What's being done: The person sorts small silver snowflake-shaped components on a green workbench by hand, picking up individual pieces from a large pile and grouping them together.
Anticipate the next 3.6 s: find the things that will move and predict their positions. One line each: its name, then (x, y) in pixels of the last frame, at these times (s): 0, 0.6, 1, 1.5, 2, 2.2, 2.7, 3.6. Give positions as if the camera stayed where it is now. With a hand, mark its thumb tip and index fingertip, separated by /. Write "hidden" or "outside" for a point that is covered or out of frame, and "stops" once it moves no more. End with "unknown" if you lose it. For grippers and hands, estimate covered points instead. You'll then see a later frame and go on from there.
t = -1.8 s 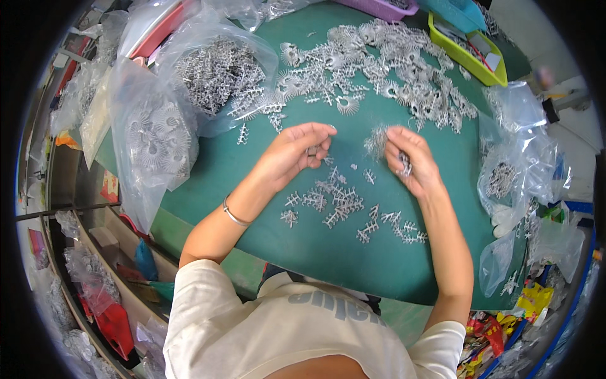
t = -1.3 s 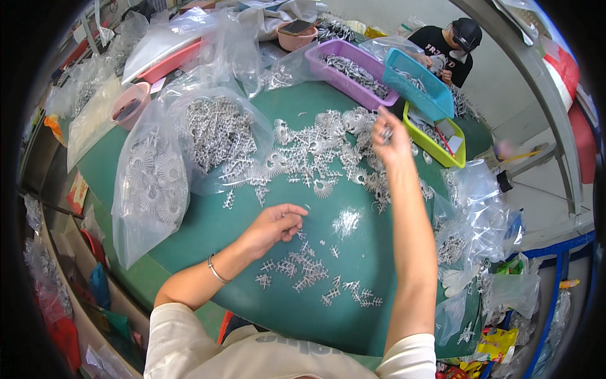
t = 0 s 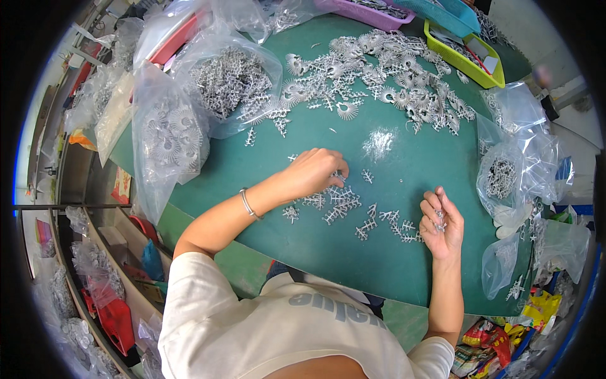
handful of silver snowflake pieces: (337, 175) (342, 145) (340, 162) (337, 183) (347, 170) (351, 166) (346, 197) hidden
small bunch of silver snowflake pieces: (440, 222) (434, 223) (434, 228) (441, 234) (453, 247) (442, 242) (440, 246) (420, 230)
small silver branch piece: (367, 176) (367, 176) (367, 176) (367, 176) (366, 176) (364, 176) (360, 189) hidden
left hand: (342, 183)/(343, 175) (364, 156)/(363, 155) (383, 26)/(387, 28) (356, 185)/(364, 176) (366, 184)/(369, 171) (364, 173)/(364, 163) (352, 178)/(369, 179) (364, 240)/(365, 220)
right hand: (444, 197)/(439, 190) (434, 202)/(427, 188) (434, 202)/(426, 189) (423, 227)/(422, 221) (464, 231)/(456, 227) (431, 238)/(432, 230) (443, 235)/(438, 224) (416, 230)/(423, 222)

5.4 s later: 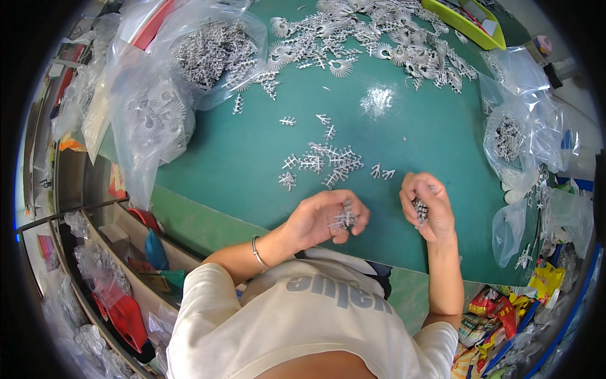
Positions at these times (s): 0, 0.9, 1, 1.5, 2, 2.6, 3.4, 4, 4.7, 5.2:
handful of silver snowflake pieces: (345, 219) (318, 230) (310, 227) (267, 195) (265, 173) (263, 176) (250, 187) (249, 191) (283, 198) (290, 203)
tangled silver snowflake pieces: (287, 180) (287, 180) (287, 180) (287, 180) (287, 180) (287, 180) (287, 180) (289, 181) (297, 170) (301, 179)
small bunch of silver snowflake pieces: hidden hidden hidden hidden (360, 126) (336, 140) (303, 160) (311, 169) (323, 182) (334, 184)
left hand: (344, 190)/(355, 213) (317, 195)/(339, 199) (307, 194)/(332, 197) (263, 167)/(283, 166) (255, 140)/(281, 142) (249, 148)/(272, 141) (243, 163)/(255, 160) (241, 168)/(252, 165) (272, 160)/(306, 163) (294, 174)/(305, 179)
right hand: (422, 183)/(411, 186) (351, 167)/(348, 151) (335, 155)/(331, 141) (353, 123)/(351, 120) (347, 127)/(356, 128) (296, 124)/(299, 117) (306, 164)/(301, 152) (293, 188)/(295, 173) (302, 160)/(301, 164) (305, 167)/(306, 168)

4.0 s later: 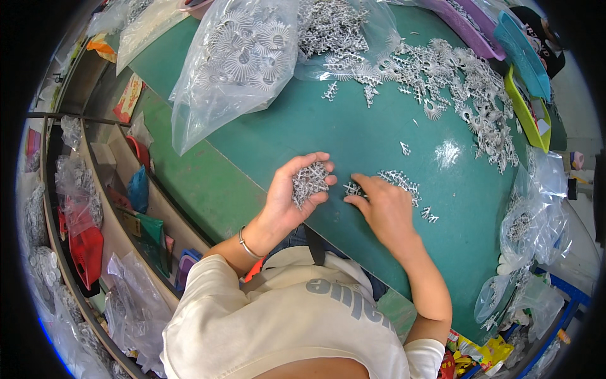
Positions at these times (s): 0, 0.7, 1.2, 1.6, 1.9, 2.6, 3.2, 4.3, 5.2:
handful of silver snowflake pieces: (310, 182) (341, 203) (352, 212) (360, 208) (361, 212) (418, 242) (449, 245) (452, 253) (485, 231)
tangled silver snowflake pieces: (352, 189) (375, 186) (376, 196) (391, 204) (390, 216) hidden hidden hidden hidden
small bunch of silver snowflake pieces: (380, 188) (391, 206) (401, 212) (409, 217) (416, 226) (448, 251) hidden hidden hidden
left hand: (313, 155)/(324, 157) (348, 163)/(374, 180) (370, 188)/(374, 196) (381, 195)/(382, 202) (385, 206)/(384, 210) (424, 216)/(431, 223) (460, 223)/(471, 223) (464, 231)/(474, 229) (500, 218)/(501, 218)
right hand: (351, 196)/(359, 183) (381, 178)/(376, 180) (382, 186)/(380, 186) (398, 190)/(395, 196) (400, 204)/(403, 208) (437, 238)/(444, 228) (477, 269)/(477, 258) (448, 266)/(458, 267) (457, 273)/(461, 270)

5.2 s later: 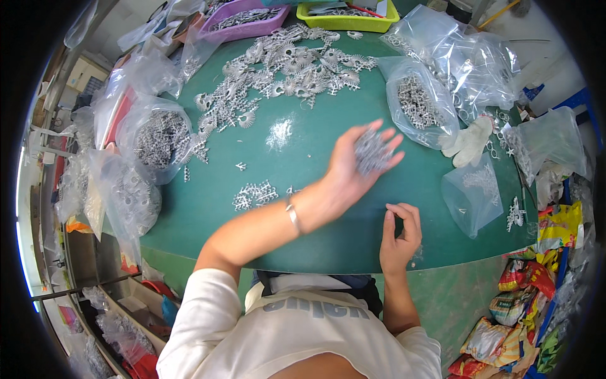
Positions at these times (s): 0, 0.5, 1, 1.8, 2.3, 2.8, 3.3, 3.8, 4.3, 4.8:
silver branch fragments: (293, 190) (293, 190) (293, 190) (305, 194) hidden hidden hidden hidden hidden hidden
cluster of silver snowflake pieces: (255, 195) (255, 195) (268, 197) (257, 212) (255, 213) (248, 203) (237, 203) (231, 201) (226, 197) (221, 199)
small bunch of silver snowflake pieces: hidden hidden hidden hidden hidden hidden (276, 186) (252, 187) (254, 195) (249, 183)
left hand: (369, 125)/(383, 122) (369, 129)/(379, 118) (263, 209)/(261, 192) (254, 227)/(246, 205) (245, 214)/(244, 207) (234, 206)/(232, 192) (225, 207)/(226, 196) (221, 205)/(223, 196) (214, 203)/(219, 194) (209, 206)/(213, 197)
right hand: (389, 212)/(389, 207) (390, 209)/(390, 204) (319, 202)/(314, 186) (316, 199)/(310, 192) (471, 209)/(468, 186) (322, 215)/(318, 194) (269, 190)/(266, 180) (246, 199)/(249, 193) (244, 205)/(248, 197) (241, 194)/(243, 186)

